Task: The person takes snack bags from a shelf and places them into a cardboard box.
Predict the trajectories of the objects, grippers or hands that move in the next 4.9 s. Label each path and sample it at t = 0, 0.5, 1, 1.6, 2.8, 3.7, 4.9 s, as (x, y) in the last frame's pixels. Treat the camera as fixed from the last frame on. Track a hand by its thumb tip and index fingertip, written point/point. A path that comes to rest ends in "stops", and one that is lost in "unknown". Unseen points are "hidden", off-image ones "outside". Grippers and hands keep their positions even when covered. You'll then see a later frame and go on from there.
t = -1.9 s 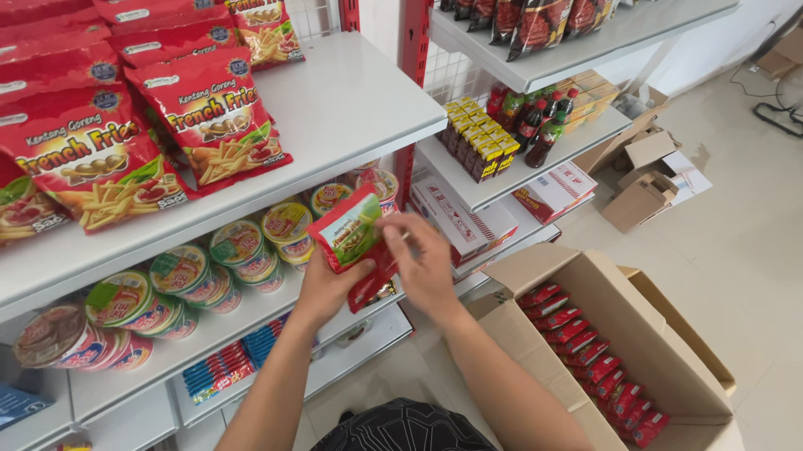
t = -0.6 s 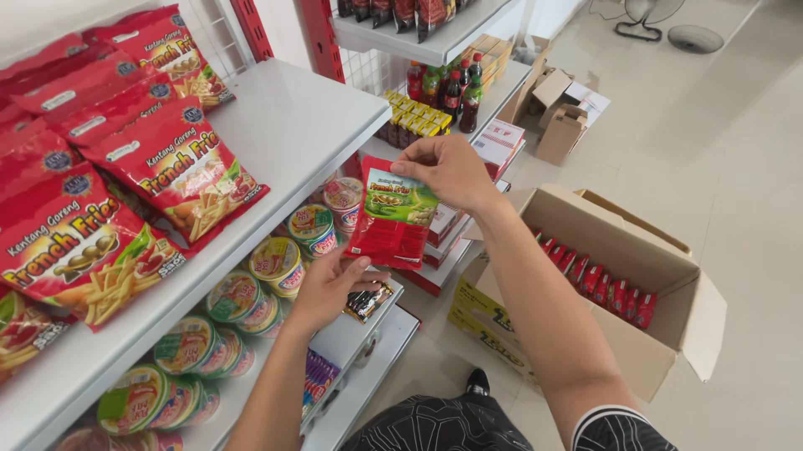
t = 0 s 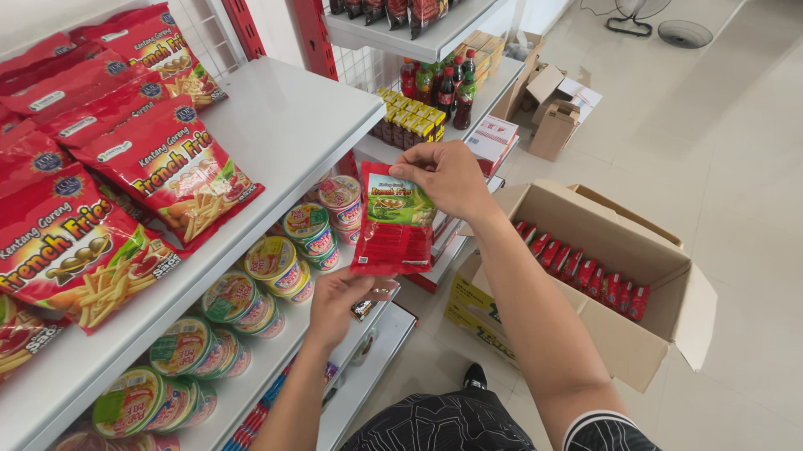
small red French Fries snack bag: (395, 219) (364, 219) (365, 187) (366, 187) (599, 163) (609, 290) (623, 309)
left hand: (371, 270)/(380, 265) (354, 196)/(402, 193) (399, 193)/(368, 181) (353, 179)/(369, 205) (562, 209)/(551, 194) (506, 207)/(513, 196) (517, 209)/(521, 191)
right hand: (391, 168)/(393, 167) (367, 160)/(368, 158) (402, 178)/(399, 161) (407, 183)/(407, 167) (565, 205)/(577, 192) (607, 315)/(609, 320) (614, 333)/(607, 339)

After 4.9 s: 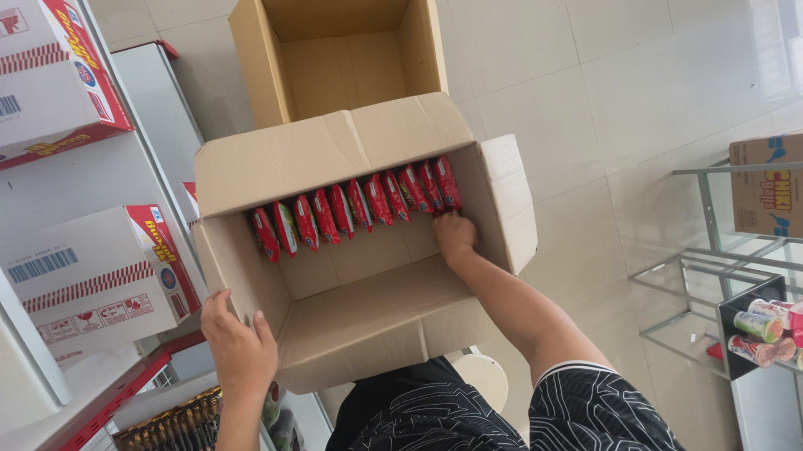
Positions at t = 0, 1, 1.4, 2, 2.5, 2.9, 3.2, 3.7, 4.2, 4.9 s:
small red French Fries snack bag: (444, 219) (448, 215) (446, 218) (428, 299) hidden hidden hidden hidden hidden hidden
left hand: (254, 314)/(229, 292) (260, 315)/(230, 290) (259, 321)/(229, 294) outside/(165, 445) outside outside outside outside unknown
right hand: (449, 229)/(447, 237) (449, 232)/(442, 220) (443, 239)/(436, 235) (246, 389)/(250, 390) outside unknown

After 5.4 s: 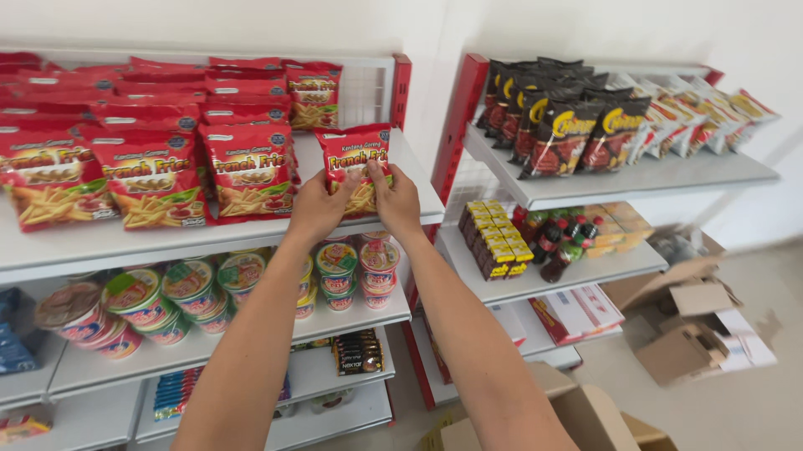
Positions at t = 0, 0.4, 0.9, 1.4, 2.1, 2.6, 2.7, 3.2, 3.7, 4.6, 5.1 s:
small red French Fries snack bag: (355, 169) (358, 175) (365, 170) (358, 165) (385, 216) (388, 230) (387, 233) (373, 187) (374, 181) (434, 194) (400, 213)
left hand: (360, 168)/(353, 185) (371, 196)/(358, 184) (362, 192)/(339, 172) (373, 186)/(366, 163) (388, 198)/(389, 209) (401, 230)/(391, 219) (404, 250)/(390, 220) (400, 215)/(378, 191) (394, 191)/(371, 170) (399, 245)/(418, 183) (398, 192)/(405, 201)
right hand: (366, 159)/(368, 172) (371, 162)/(372, 169) (381, 165)/(386, 174) (394, 192)/(376, 175) (408, 188)/(395, 220) (426, 186)/(423, 188) (418, 188)/(420, 196) (454, 196)/(437, 187) (377, 240)/(377, 232) (411, 213)/(448, 194) (400, 194)/(430, 200)

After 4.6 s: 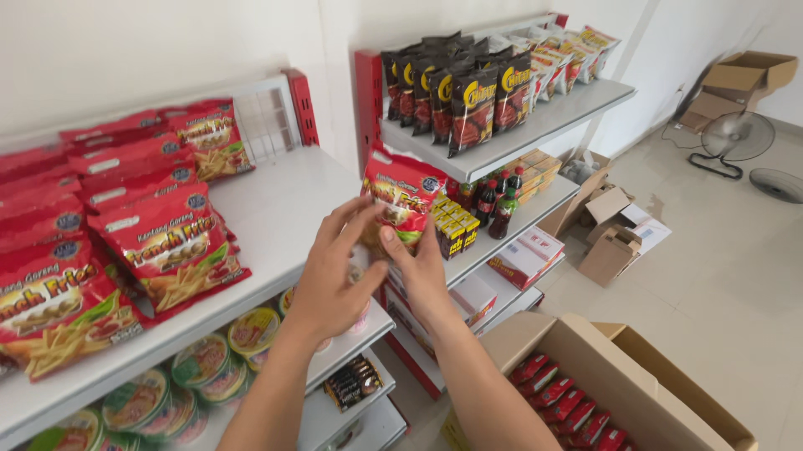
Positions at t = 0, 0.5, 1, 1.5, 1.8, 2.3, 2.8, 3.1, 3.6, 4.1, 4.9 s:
small red French Fries snack bag: (399, 200) (368, 229) (342, 217) (369, 231) (457, 250) (614, 321) (657, 414) (639, 450) outside outside outside
left hand: (384, 264)/(379, 195) (361, 211)/(366, 216) (320, 194)/(343, 214) (354, 212)/(373, 227) (452, 263)/(436, 242) (572, 350)/(569, 322) (602, 437)/(620, 420) (572, 365)/(576, 358) (530, 339)/(549, 344) (533, 336)/(552, 344) (528, 341)/(547, 346)
right hand: (383, 227)/(403, 194) (367, 213)/(388, 206) (367, 193)/(357, 216) (397, 217)/(386, 240) (472, 244)/(458, 257) (582, 346)/(601, 332) (615, 447)/(626, 438) outside outside outside outside

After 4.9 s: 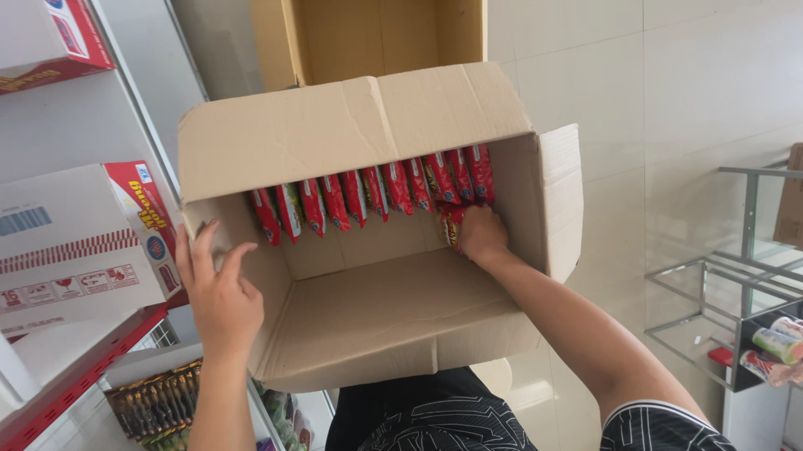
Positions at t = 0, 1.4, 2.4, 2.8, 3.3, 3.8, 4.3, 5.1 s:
small red French Fries snack bag: (454, 227) (454, 232) (435, 415) hidden hidden hidden hidden hidden
left hand: (229, 276)/(250, 250) (236, 275)/(251, 255) outside outside outside outside outside unknown
right hand: (469, 228)/(470, 237) (467, 226)/(470, 236) outside outside unknown

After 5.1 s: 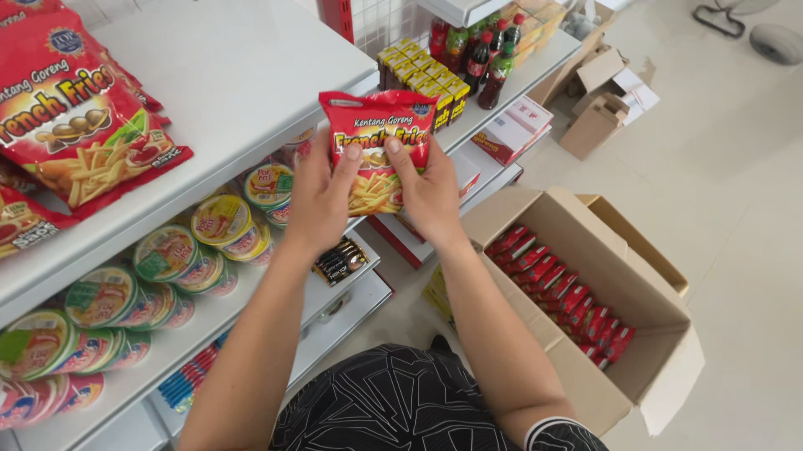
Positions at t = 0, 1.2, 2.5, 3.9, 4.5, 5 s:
small red French Fries snack bag: (376, 150) (337, 170) (345, 183) (349, 136) (339, 152) (358, 160)
left hand: (360, 146)/(359, 133) (337, 162)/(323, 171) (352, 185)/(320, 176) (365, 121)/(328, 118) (356, 119)/(320, 117) (365, 138)/(325, 125)
right hand: (383, 134)/(384, 147) (346, 146)/(348, 172) (349, 116)/(345, 127) (336, 204)/(339, 213) (369, 191)/(368, 198) (383, 171)/(370, 149)

